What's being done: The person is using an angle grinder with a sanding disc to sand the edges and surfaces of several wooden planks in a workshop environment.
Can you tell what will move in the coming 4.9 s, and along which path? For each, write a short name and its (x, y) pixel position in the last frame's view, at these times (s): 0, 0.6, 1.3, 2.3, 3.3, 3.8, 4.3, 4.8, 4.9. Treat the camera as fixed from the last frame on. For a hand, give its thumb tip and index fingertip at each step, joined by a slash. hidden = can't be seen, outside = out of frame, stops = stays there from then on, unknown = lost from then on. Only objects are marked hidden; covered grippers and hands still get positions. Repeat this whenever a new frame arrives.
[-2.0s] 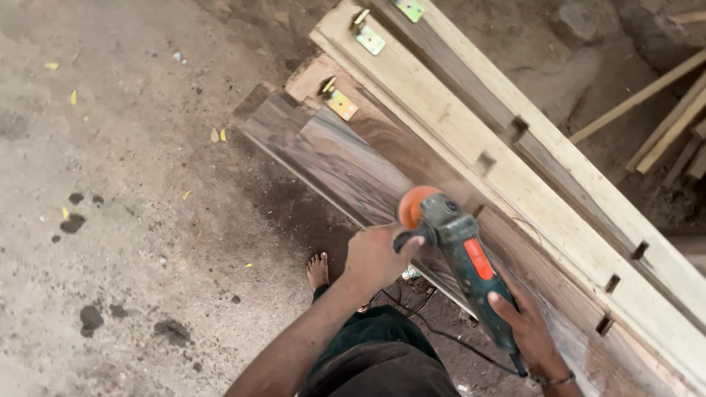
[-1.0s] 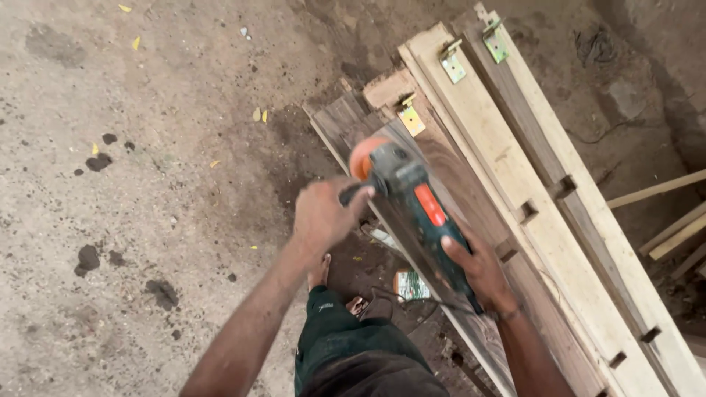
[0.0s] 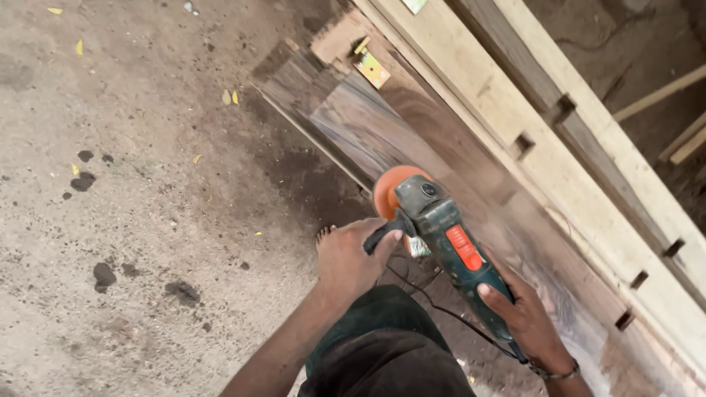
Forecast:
green angle grinder with orange sanding disc: (450, 245) (494, 302) (407, 183) (510, 296) (465, 214) (520, 270) (566, 326) (527, 293) (501, 253)
left hand: (398, 237)/(386, 228) (452, 282)/(438, 265) (349, 169)/(344, 163) (470, 268)/(459, 258) (416, 193)/(407, 185) (487, 244)/(478, 233) (535, 296)/(521, 283) (505, 265)/(487, 251) (469, 231)/(453, 217)
right hand: (482, 289)/(479, 253) (517, 351)/(520, 318) (440, 223)/(438, 187) (531, 349)/(532, 313) (496, 260)/(492, 224) (539, 319)/(540, 288) (580, 380)/(576, 347) (540, 339)/(537, 310) (522, 302)/(518, 269)

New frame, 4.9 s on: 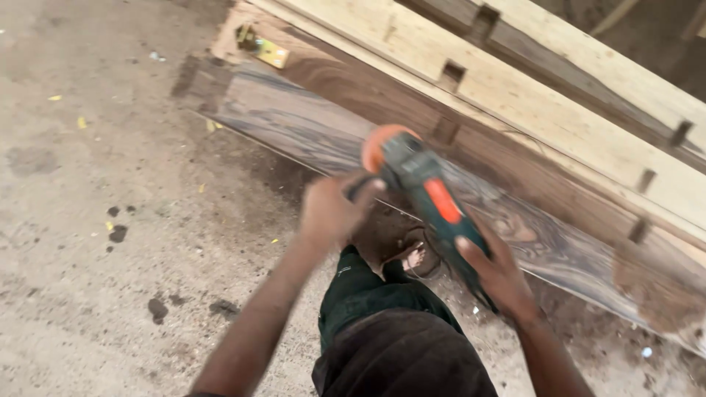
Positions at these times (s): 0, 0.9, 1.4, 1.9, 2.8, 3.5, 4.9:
green angle grinder with orange sanding disc: (430, 198) (510, 244) (587, 292) (641, 331) (422, 222) (564, 304) (390, 243)
left hand: (382, 186)/(371, 176) (458, 224)/(450, 214) (546, 269)/(533, 258) (610, 301)/(589, 288) (364, 211)/(358, 199) (526, 281)/(510, 266) (334, 240)/(326, 229)
right hand: (463, 243)/(465, 208) (536, 292)/(537, 252) (612, 345)/(608, 310) (654, 388)/(650, 359) (448, 270)/(458, 229) (583, 356)/(589, 321) (422, 288)/(439, 245)

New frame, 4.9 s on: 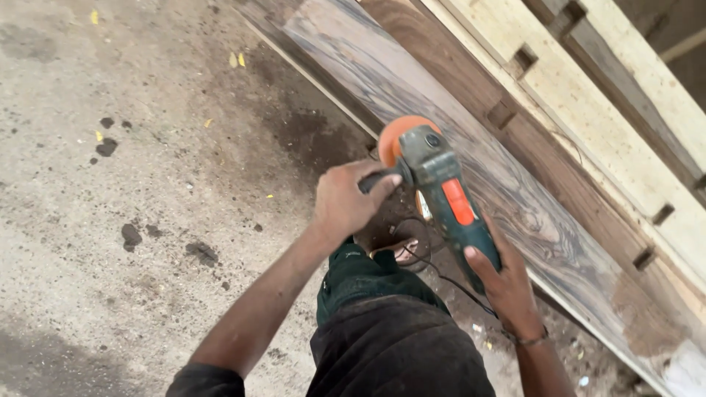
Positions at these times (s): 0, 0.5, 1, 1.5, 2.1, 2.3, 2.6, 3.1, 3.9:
green angle grinder with orange sanding disc: (446, 198) (491, 255) (536, 301) (450, 205) (395, 154) (424, 176) (478, 223) (552, 309) (542, 284)
left hand: (396, 181)/(386, 171) (453, 231)/(441, 219) (506, 271)/(495, 259) (404, 184)/(397, 174) (337, 136)/(331, 128) (372, 157)/(363, 147) (432, 198)/(422, 187) (524, 279)/(510, 264) (522, 258)/(506, 242)
right hand: (467, 249)/(486, 215) (509, 313)/(527, 280) (540, 359)/(553, 329) (467, 255)/(482, 219) (418, 204)/(437, 166) (447, 229)/(463, 189) (492, 278)/(510, 240) (555, 360)/(570, 328) (546, 335)/(554, 304)

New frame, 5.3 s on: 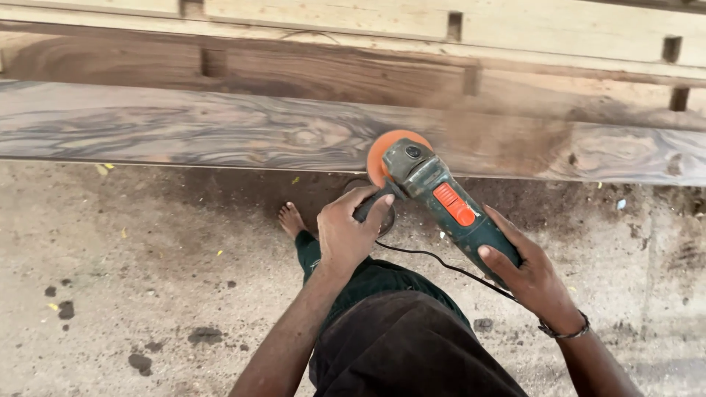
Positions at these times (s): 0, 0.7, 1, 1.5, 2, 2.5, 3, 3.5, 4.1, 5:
green angle grinder with orange sanding disc: (443, 203) (468, 210) (400, 216) (509, 224) (587, 227) (646, 234) (494, 194) (573, 212) (536, 179) (675, 200)
left hand: (387, 198)/(379, 191) (427, 201)/(414, 191) (355, 218)/(347, 207) (470, 212)/(456, 201) (552, 212)/(532, 201) (613, 216)/(590, 206) (454, 203)/(444, 193) (537, 198)/(514, 190) (489, 175)/(477, 168) (644, 184)/(621, 173)
right hand: (482, 250)/(492, 211) (491, 263)/(498, 229) (439, 264)/(443, 223) (538, 273)/(546, 240) (610, 275)/(615, 244) (664, 282)/(662, 253) (542, 239)/(534, 203) (605, 254)/(598, 225) (578, 229)/(571, 196) (701, 251)/(695, 221)

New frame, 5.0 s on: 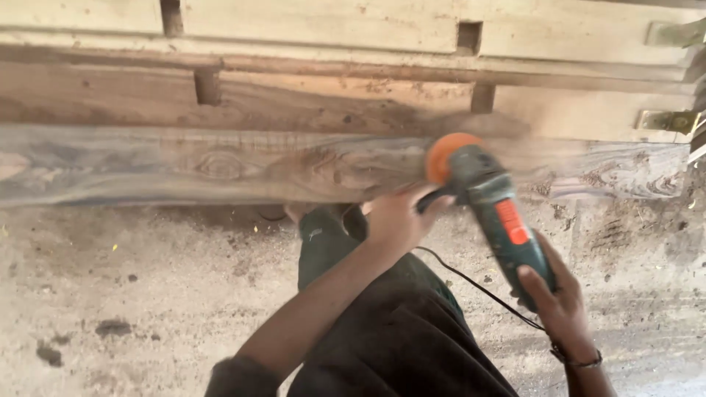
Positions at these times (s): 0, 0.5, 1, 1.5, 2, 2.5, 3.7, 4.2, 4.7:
green angle grinder with orange sanding disc: (496, 216) (349, 208) (399, 219) (467, 230) (551, 243) (445, 238) (557, 258) (476, 246) (489, 248)
left hand: (451, 201)/(437, 187) (299, 210)/(289, 199) (342, 219)/(331, 208) (421, 227)/(409, 216) (518, 229)/(502, 217) (407, 238)/(395, 227) (526, 250)/(511, 236) (438, 246)/(423, 234) (446, 250)/(436, 237)
right hand: (521, 270)/(532, 235) (387, 252)/(395, 209) (432, 270)/(441, 224) (500, 278)/(508, 239) (569, 293)/(572, 260) (477, 282)/(480, 241) (576, 308)/(581, 271) (508, 294)/(505, 251) (520, 297)/(519, 255)

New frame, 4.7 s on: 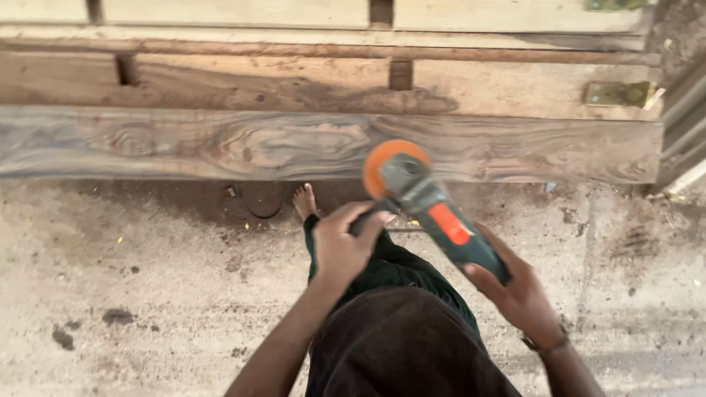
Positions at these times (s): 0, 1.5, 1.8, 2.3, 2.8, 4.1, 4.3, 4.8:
green angle grinder with orange sanding disc: (435, 217) (422, 200) (485, 206) (539, 219) (555, 231) (579, 228) (591, 231) (597, 249)
left hand: (382, 215)/(375, 204) (372, 200)/(365, 192) (437, 198)/(425, 190) (504, 201)/(486, 192) (526, 213)/(513, 201) (555, 210)/(537, 199) (563, 209)/(547, 199) (571, 222)/(559, 212)
right hand: (470, 269)/(476, 230) (456, 247)/(457, 208) (510, 253)/(516, 219) (559, 268)/(562, 237) (567, 280)/(564, 254) (592, 276)/(588, 252) (600, 278)/(598, 254) (605, 294)/(597, 275)

